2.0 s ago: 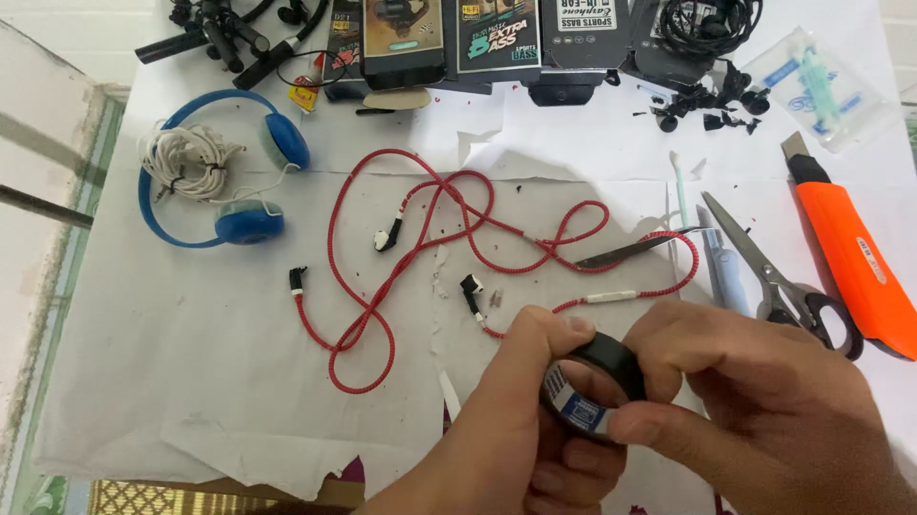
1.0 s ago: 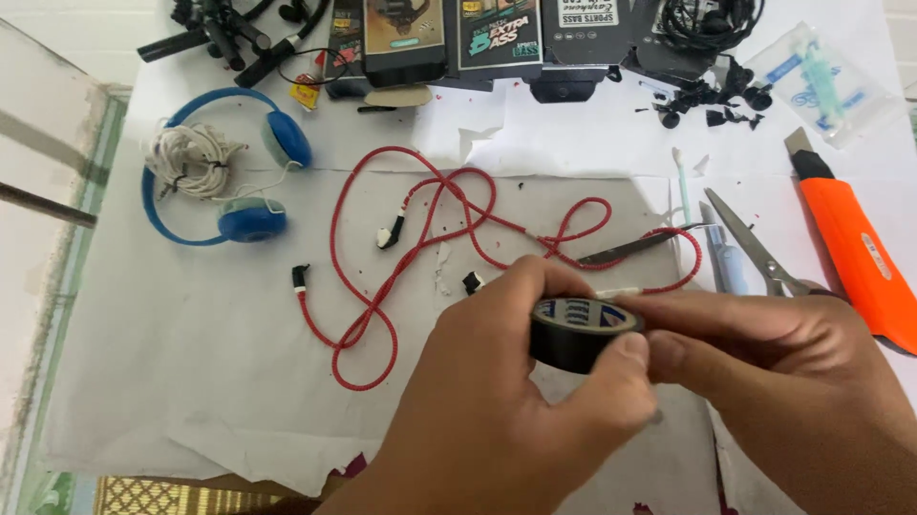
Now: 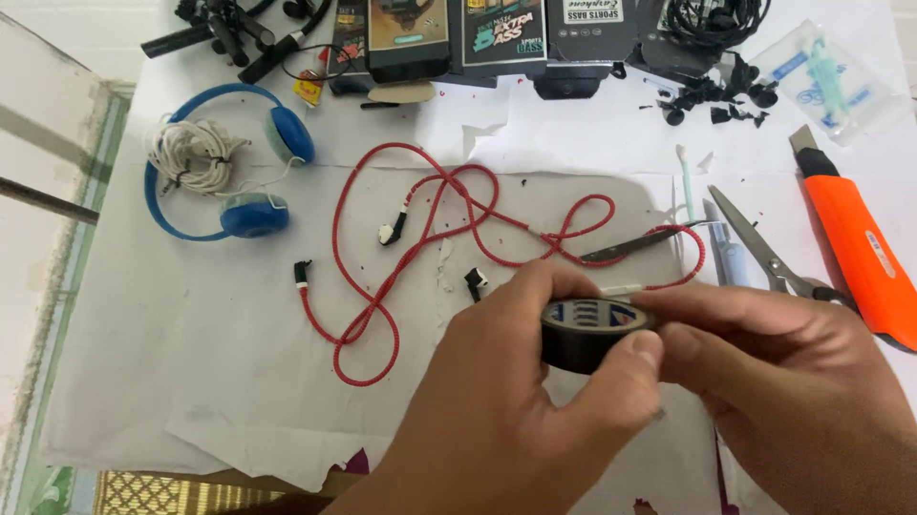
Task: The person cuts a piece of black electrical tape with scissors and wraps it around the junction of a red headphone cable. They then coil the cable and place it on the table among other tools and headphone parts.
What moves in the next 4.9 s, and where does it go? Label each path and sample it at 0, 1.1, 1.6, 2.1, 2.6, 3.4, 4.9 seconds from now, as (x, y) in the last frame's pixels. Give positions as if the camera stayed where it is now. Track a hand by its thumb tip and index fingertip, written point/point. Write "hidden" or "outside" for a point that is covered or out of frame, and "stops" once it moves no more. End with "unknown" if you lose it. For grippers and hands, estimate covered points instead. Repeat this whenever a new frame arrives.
roll of black electrical tape: (596, 333) (600, 327) (608, 346) (599, 329) (606, 341) (618, 352) (660, 407)
left hand: (643, 349)/(607, 331) (651, 339)/(605, 308) (658, 365)/(614, 332) (642, 338)/(615, 314) (654, 354)/(622, 310) (699, 371)/(632, 316) (662, 410)/(673, 401)
right hand: (659, 342)/(639, 296) (665, 336)/(651, 309) (660, 354)/(655, 350) (677, 327)/(652, 290) (672, 316)/(655, 349) (688, 353)/(673, 335) (726, 413)/(715, 397)

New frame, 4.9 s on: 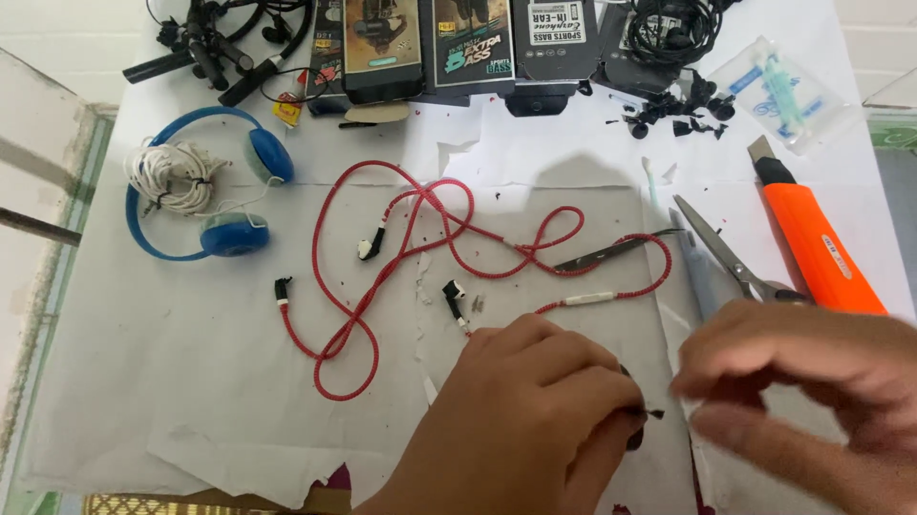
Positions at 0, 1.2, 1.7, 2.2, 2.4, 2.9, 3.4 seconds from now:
roll of black electrical tape: (628, 411) (553, 369) (554, 362) (546, 365) (547, 370) (534, 404) (542, 414)
black-handled scissors: (745, 278) (746, 285) (730, 317) (708, 361) (658, 366) (639, 379) (625, 394)
left hand: (630, 414)/(639, 405) (564, 364)/(572, 362) (555, 340)/(565, 327) (556, 353)/(564, 339) (558, 367)/(565, 364) (541, 374)/(555, 370) (546, 386)/(567, 394)
right hand: (691, 415)/(681, 400) (769, 357)/(787, 344) unknown

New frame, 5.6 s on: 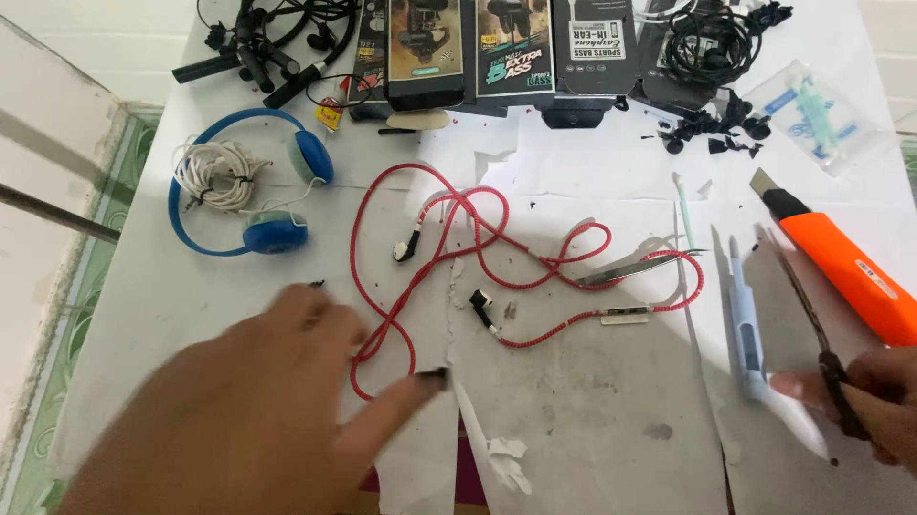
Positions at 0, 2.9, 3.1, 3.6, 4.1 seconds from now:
black-handled scissors: (827, 358) (814, 337) stops
piece of black tape: (433, 379) hidden (762, 323) (638, 223) (617, 234)
left hand: (439, 382)/(362, 375) (730, 437)/(669, 371) (601, 352)/(607, 335) (569, 332)/(580, 349) (566, 337)/(591, 338)
right hand: (773, 380)/(861, 421) (778, 477)/(762, 479) (793, 333)/(773, 306) (659, 332)/(640, 245) (643, 337)/(623, 257)

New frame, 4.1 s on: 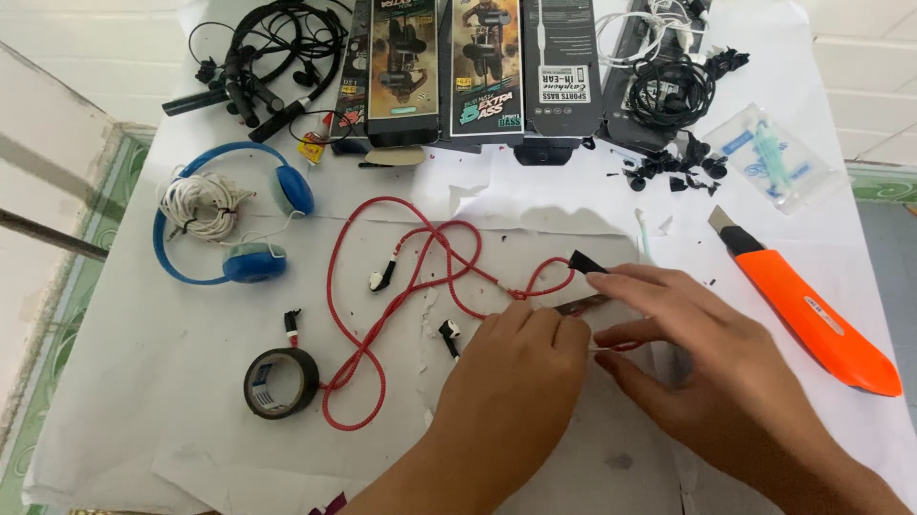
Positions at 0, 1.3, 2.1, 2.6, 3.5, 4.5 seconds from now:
piece of black tape: (586, 265) (613, 296) (628, 297) (667, 310) (628, 308) (634, 323)
metal tweezers: (585, 303) (585, 303) (595, 323) (608, 325) (595, 314) (597, 320)
left hand: (541, 362)/(563, 364) (590, 351)/(601, 364) (591, 363)/(593, 349) (579, 336)/(590, 336) (603, 353)/(614, 347) (616, 368)/(632, 367)
right hand: (612, 364)/(591, 287) (629, 374)/(633, 302) (631, 373)/(649, 287) (669, 346)/(708, 283) (637, 334)/(640, 305) (640, 358)/(634, 346)

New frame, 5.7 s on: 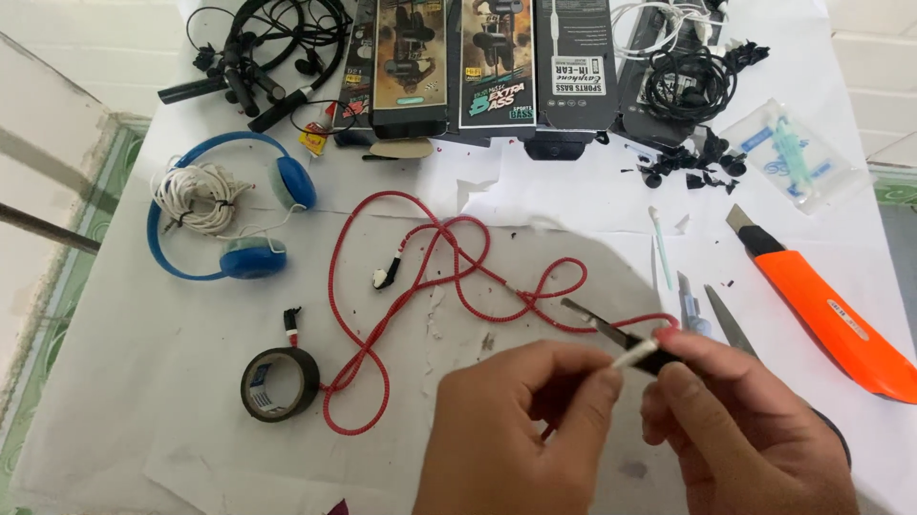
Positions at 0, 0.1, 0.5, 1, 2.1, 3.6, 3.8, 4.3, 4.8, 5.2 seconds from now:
piece of black tape: (653, 359) (646, 374) (643, 374) (635, 389) (633, 378) (655, 377) (660, 378) (651, 379) (654, 394) (643, 387)
left hand: (617, 376)/(628, 377) (614, 352)/(623, 355) (630, 355)/(635, 353) (635, 361)/(637, 351) (656, 384)/(648, 355) (637, 385)/(640, 382) (637, 400)/(652, 396) (630, 394)/(639, 392) (619, 389)/(622, 388) (615, 396)/(618, 385)
right hand: (669, 380)/(663, 344) (664, 370)/(656, 333) (656, 385)/(653, 351) (662, 380)/(657, 349) (646, 372)/(649, 345) (639, 374)/(646, 354) (664, 390)/(676, 364) (651, 395)/(654, 362) (650, 414)/(671, 379) (645, 418)/(655, 369)

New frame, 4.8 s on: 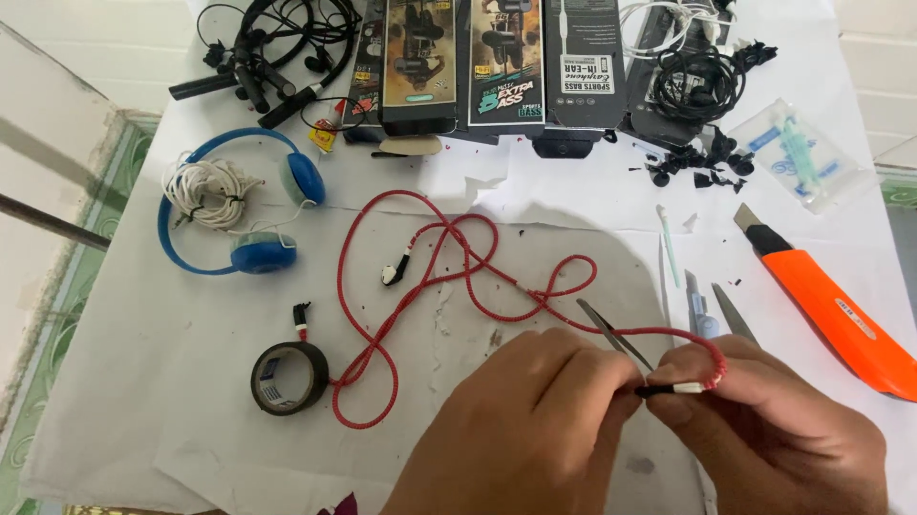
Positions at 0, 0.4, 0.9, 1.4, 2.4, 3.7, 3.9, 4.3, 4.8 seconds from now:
piece of black tape: (655, 391) (644, 383) (631, 373) (635, 378) (609, 379) hidden hidden hidden hidden
left hand: (620, 384)/(623, 384) (616, 392)/(619, 381) (588, 402)/(589, 405) (617, 383)/(614, 426) (596, 392)/(588, 393) (591, 379)/(567, 387) stops
right hand: (650, 411)/(671, 376) (646, 415)/(655, 366) (637, 390)/(635, 332) (642, 391)/(647, 375) (622, 392)/(655, 350) (615, 382)/(606, 368) (614, 381)/(606, 367) (613, 375)/(605, 364) (608, 375)/(607, 366)

